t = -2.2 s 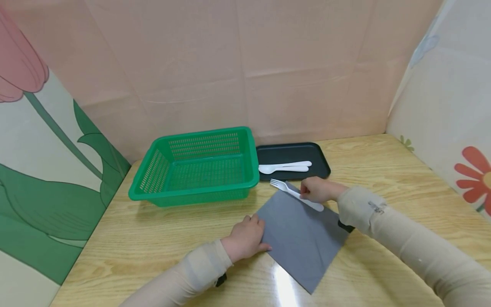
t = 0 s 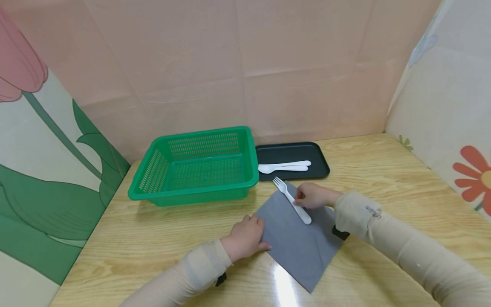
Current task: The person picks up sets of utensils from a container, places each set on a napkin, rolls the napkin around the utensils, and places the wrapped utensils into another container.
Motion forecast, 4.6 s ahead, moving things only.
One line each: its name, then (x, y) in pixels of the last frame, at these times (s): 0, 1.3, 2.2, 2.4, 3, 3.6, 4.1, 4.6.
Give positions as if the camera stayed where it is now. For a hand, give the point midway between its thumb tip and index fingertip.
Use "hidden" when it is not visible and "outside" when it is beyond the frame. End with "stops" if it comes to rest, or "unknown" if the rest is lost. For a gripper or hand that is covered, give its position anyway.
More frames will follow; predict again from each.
right hand: (304, 203) (300, 209) stops

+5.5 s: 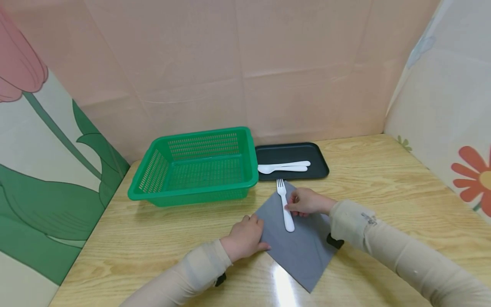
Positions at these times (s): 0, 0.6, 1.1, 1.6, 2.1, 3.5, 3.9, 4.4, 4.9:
right hand: (298, 209) (298, 206) (300, 201) (302, 197) (304, 193) (311, 181) (310, 177) (306, 173) (305, 169)

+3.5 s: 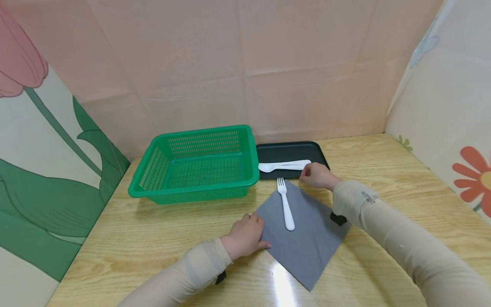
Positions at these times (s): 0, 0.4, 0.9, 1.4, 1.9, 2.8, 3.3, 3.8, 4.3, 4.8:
right hand: (311, 180) (311, 176) (307, 172) (306, 168) stops

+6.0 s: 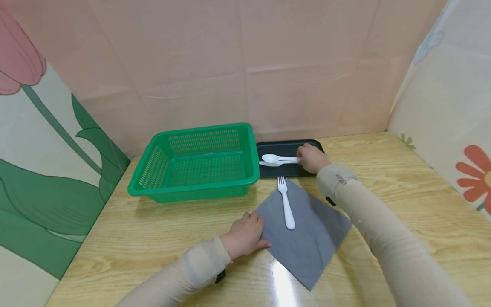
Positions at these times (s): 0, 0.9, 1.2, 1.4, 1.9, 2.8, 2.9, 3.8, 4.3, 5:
right hand: (308, 160) (309, 160) (310, 159) (310, 159) (311, 158) (312, 161) (312, 161) (315, 162) (315, 165) (316, 167)

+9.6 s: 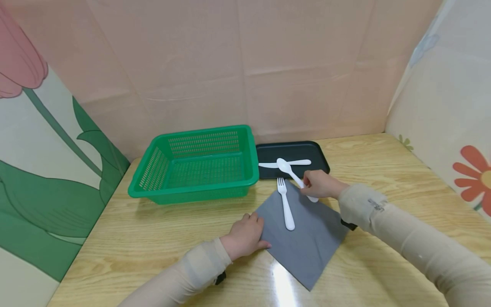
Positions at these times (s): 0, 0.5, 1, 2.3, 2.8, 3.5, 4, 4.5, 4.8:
white plastic spoon: (297, 179) (297, 181) (296, 184) (296, 189) (296, 192) (296, 195) (296, 197) stops
right hand: (313, 189) (312, 192) (310, 195) (308, 201) (308, 205) (307, 207) (307, 208) stops

